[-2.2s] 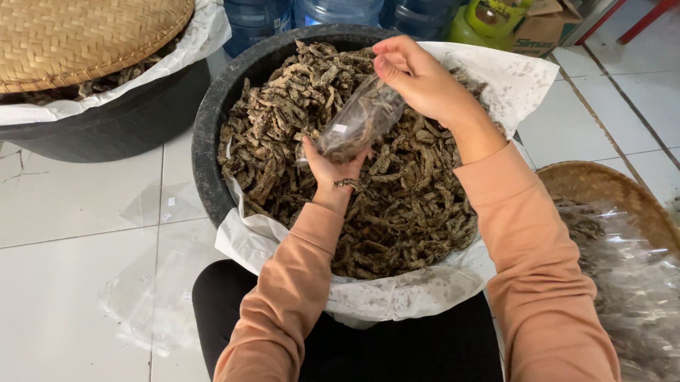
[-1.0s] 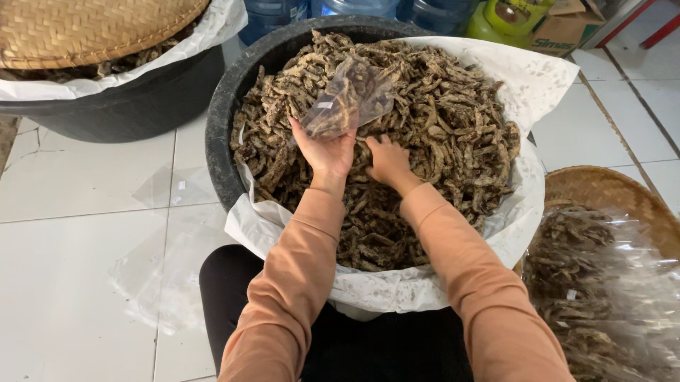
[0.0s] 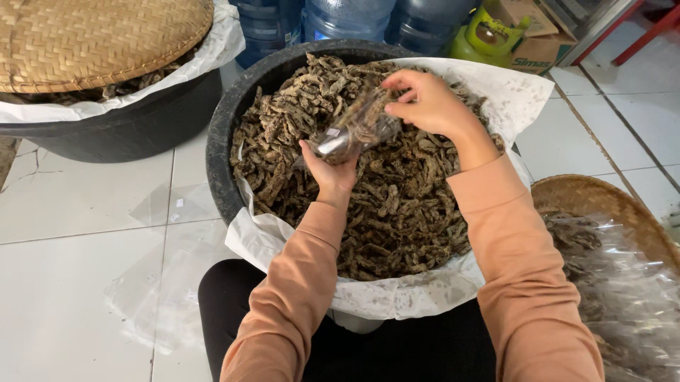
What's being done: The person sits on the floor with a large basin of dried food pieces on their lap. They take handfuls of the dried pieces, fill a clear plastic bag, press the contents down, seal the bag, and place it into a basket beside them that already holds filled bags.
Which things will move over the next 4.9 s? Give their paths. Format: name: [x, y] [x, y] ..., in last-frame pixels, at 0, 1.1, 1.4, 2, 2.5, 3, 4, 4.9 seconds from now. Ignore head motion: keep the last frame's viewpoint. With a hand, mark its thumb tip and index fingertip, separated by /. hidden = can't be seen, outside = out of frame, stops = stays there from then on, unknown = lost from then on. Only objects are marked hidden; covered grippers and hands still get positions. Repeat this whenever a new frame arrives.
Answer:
clear plastic bag with dried pieces: [358, 126] [336, 141] [351, 134] [337, 129] [333, 131] [338, 131] [328, 136] [324, 136]
handful of dried food pieces: [374, 105] [364, 153] [352, 133] hidden hidden hidden hidden hidden
handful of dried food pieces: hidden hidden hidden hidden [389, 152] [418, 108] [367, 141] [391, 120]
left hand: [299, 138]/[328, 125] [278, 127]/[306, 105] [307, 118]/[324, 104] [299, 119]/[309, 111] [295, 128]/[308, 117] [300, 139]/[313, 124] [310, 129]/[325, 119] [292, 132]/[303, 116]
right hand: [387, 108]/[384, 94] [388, 175]/[398, 179] [372, 154]/[371, 148] [331, 186]/[348, 142] [379, 154]/[378, 143] [434, 120]/[443, 106] [372, 147]/[368, 140] [407, 136]/[410, 128]

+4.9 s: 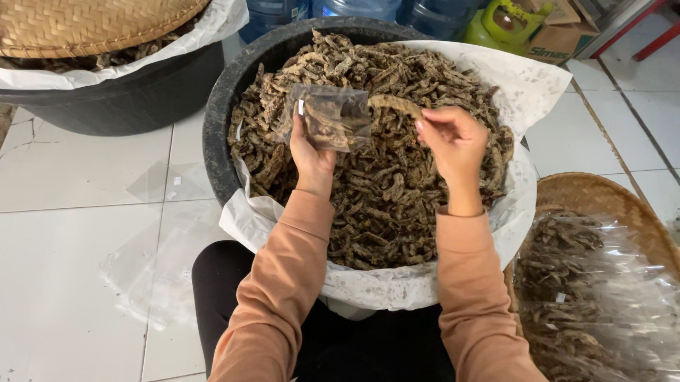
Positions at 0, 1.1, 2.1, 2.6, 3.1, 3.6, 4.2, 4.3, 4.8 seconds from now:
clear plastic bag with dried pieces: [327, 119] [336, 116] [327, 114] [402, 134] [628, 225] [568, 238] [588, 247] [594, 251] [594, 251]
empty clear plastic bag with white label: hidden hidden hidden hidden hidden hidden [135, 240] [153, 199] [388, 175]
left hand: [294, 113]/[306, 96] [295, 121]/[313, 102] [286, 116]/[304, 97] [373, 125]/[397, 115] [421, 193]/[417, 149] [170, 289]/[141, 285] [145, 252]/[98, 254] [207, 234]/[157, 221] [334, 238]/[357, 182]
right hand: [413, 123]/[417, 115] [402, 128]/[402, 119] [372, 147]/[368, 143] [427, 144]/[428, 126] [638, 263]/[651, 216] [584, 248]/[576, 227] [569, 206]/[595, 176] [496, 195]/[507, 158] [457, 145]/[448, 137]

